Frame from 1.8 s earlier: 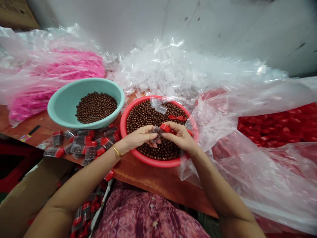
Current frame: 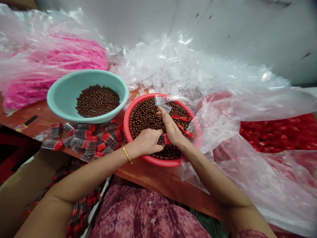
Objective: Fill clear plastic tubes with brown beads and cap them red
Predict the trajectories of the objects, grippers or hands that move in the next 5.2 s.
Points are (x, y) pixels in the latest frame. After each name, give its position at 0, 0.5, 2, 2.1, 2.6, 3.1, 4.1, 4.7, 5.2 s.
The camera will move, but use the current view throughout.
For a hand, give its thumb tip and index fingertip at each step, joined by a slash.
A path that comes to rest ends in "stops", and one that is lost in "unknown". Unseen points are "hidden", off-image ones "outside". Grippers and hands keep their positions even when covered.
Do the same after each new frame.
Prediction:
clear plastic tube: (161, 140) (102, 136) hidden hidden hidden hidden hidden hidden hidden
red cap: (167, 139) (109, 134) hidden hidden hidden hidden hidden hidden hidden
clear plastic tube: (165, 108) (165, 108) (167, 123) (166, 123) (166, 128) (161, 128) (160, 136) (161, 142) (159, 144)
red cap: (189, 134) (182, 130) hidden (197, 121) (169, 121) (165, 123) (166, 134) (167, 141) (165, 143)
left hand: (161, 145)/(159, 142) (107, 137)/(104, 139) (166, 130)/(169, 125) (167, 130)/(167, 125) (170, 135)/(166, 132) (163, 134)/(160, 134) (160, 143)/(158, 140) (160, 149)/(158, 146) (160, 147)/(159, 144)
right hand: (164, 115)/(155, 109) (178, 129)/(181, 128) unknown

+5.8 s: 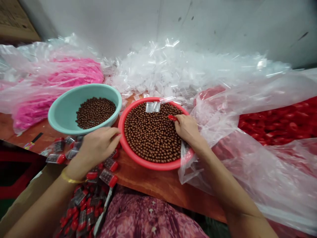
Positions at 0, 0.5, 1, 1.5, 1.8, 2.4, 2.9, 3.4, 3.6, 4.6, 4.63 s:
clear plastic tube: (150, 107) (147, 109) (152, 116) (160, 127) (155, 125) (154, 131) (152, 131) (149, 132) (149, 132) stops
red cap: (172, 118) (172, 118) (173, 116) (176, 116) (187, 112) (169, 115) (151, 120) (148, 120) (148, 119) hidden hidden
red cap: hidden hidden hidden hidden hidden (168, 129) (162, 129) (157, 129) (155, 129) stops
left hand: (119, 135)/(119, 134) (144, 111)/(143, 112) (152, 134)/(156, 135) (162, 134)/(162, 126) (158, 129)/(157, 125) (157, 138)/(158, 133) (156, 135)/(158, 131) (155, 135)/(154, 134) (156, 133)/(153, 136) (151, 129)/(154, 122) (151, 128)/(154, 121)
right hand: (176, 121)/(174, 120) (174, 120)/(171, 120) (173, 119)/(172, 121) (176, 118)/(173, 117) (181, 115)/(181, 116) (166, 117)/(160, 126) (153, 124)/(147, 123) (155, 125)/(145, 116) (165, 115)/(144, 115) (143, 139)/(149, 127) (143, 139)/(149, 126)

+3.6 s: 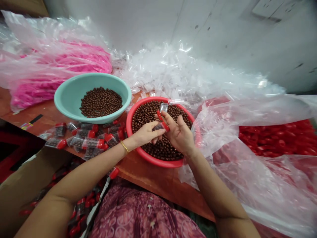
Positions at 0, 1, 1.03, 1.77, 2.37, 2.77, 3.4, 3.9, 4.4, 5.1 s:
bunch of filled red-capped tubes: (87, 138) (87, 138) (87, 138) (89, 140) (90, 140) (81, 138) (66, 138) (76, 157) hidden hidden
left hand: (167, 130)/(161, 133) (160, 125)/(162, 120) (160, 125)/(163, 119) (115, 147)/(119, 143) (71, 173)/(74, 170) (131, 134)/(130, 129) (64, 144)/(54, 135) (81, 143)/(80, 138) (99, 136)/(96, 129) (77, 150)/(83, 147)
right hand: (179, 113)/(155, 111) (152, 134)/(159, 123) (152, 134)/(159, 122) (162, 129)/(159, 121) (159, 132)/(157, 129) (159, 136)/(155, 134) (159, 137)/(155, 135) (159, 138)/(156, 135) (160, 135)/(156, 131) (169, 114)/(169, 116)

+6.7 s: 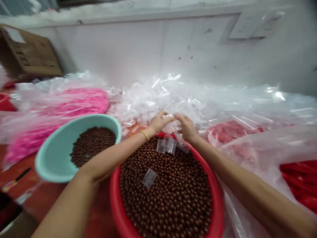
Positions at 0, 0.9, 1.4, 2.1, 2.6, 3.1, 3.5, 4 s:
handful of empty clear tubes: (171, 136) (154, 152) stops
handful of red caps: hidden hidden hidden (207, 189) (190, 192) (186, 191) stops
clear plastic tube: hidden hidden (149, 178) (162, 165) (155, 197) (161, 193) (167, 189) (157, 189)
red cap: hidden hidden hidden hidden hidden hidden (197, 172) (205, 181)
left hand: (172, 119)/(169, 117) (143, 177)/(139, 173) (146, 183)/(144, 177) (161, 176)/(161, 170) (150, 198)/(146, 198) (161, 191)/(164, 194) (167, 200)/(168, 189) (160, 203)/(160, 190)
right hand: (173, 116)/(169, 116) (287, 180)/(295, 168) unknown

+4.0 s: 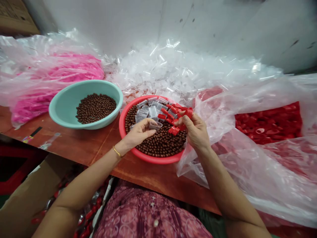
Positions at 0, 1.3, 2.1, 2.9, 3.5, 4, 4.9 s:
clear plastic tube: (155, 126) (152, 134) (157, 146) hidden hidden hidden hidden
red cap: (188, 115) (158, 130) (164, 144) hidden hidden hidden hidden
clear plastic tube: hidden hidden hidden (141, 117) (138, 118) (144, 122) (156, 131)
left hand: (157, 132)/(157, 127) (160, 138)/(157, 135) (163, 151)/(158, 148) (80, 174)/(81, 172) (133, 122)/(130, 123) (153, 136)/(155, 138) (161, 137)/(158, 133)
right hand: (183, 115)/(180, 114) (158, 133)/(153, 127) (167, 113)/(146, 115) (175, 132)/(174, 126) (175, 127)/(172, 126) (177, 126)/(175, 124) (169, 128)/(163, 119)

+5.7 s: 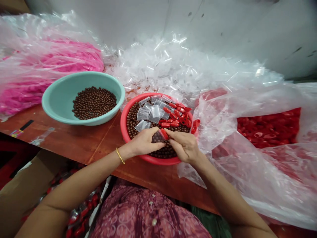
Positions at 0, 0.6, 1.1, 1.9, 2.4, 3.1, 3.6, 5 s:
clear plastic tube: (158, 137) (156, 144) hidden hidden hidden hidden hidden hidden
clear plastic tube: (143, 126) (143, 126) (143, 126) (146, 125) (151, 126) (159, 127) (159, 131) (160, 144)
red cap: hidden hidden hidden (179, 116) (180, 115) (181, 117) (173, 120) (168, 144)
left hand: (164, 144)/(161, 139) (157, 148)/(157, 142) (84, 155)/(86, 153) (142, 125)/(139, 128) (158, 136)/(157, 138) (165, 134)/(162, 131) (161, 138)/(163, 133) (164, 152)/(159, 149)
right hand: (170, 138)/(160, 130) (159, 125)/(148, 113) (171, 124)/(169, 123) (178, 121)/(176, 120) (179, 121)/(176, 118) (180, 122)/(179, 121) (176, 125)/(169, 123) (176, 130)/(162, 126)

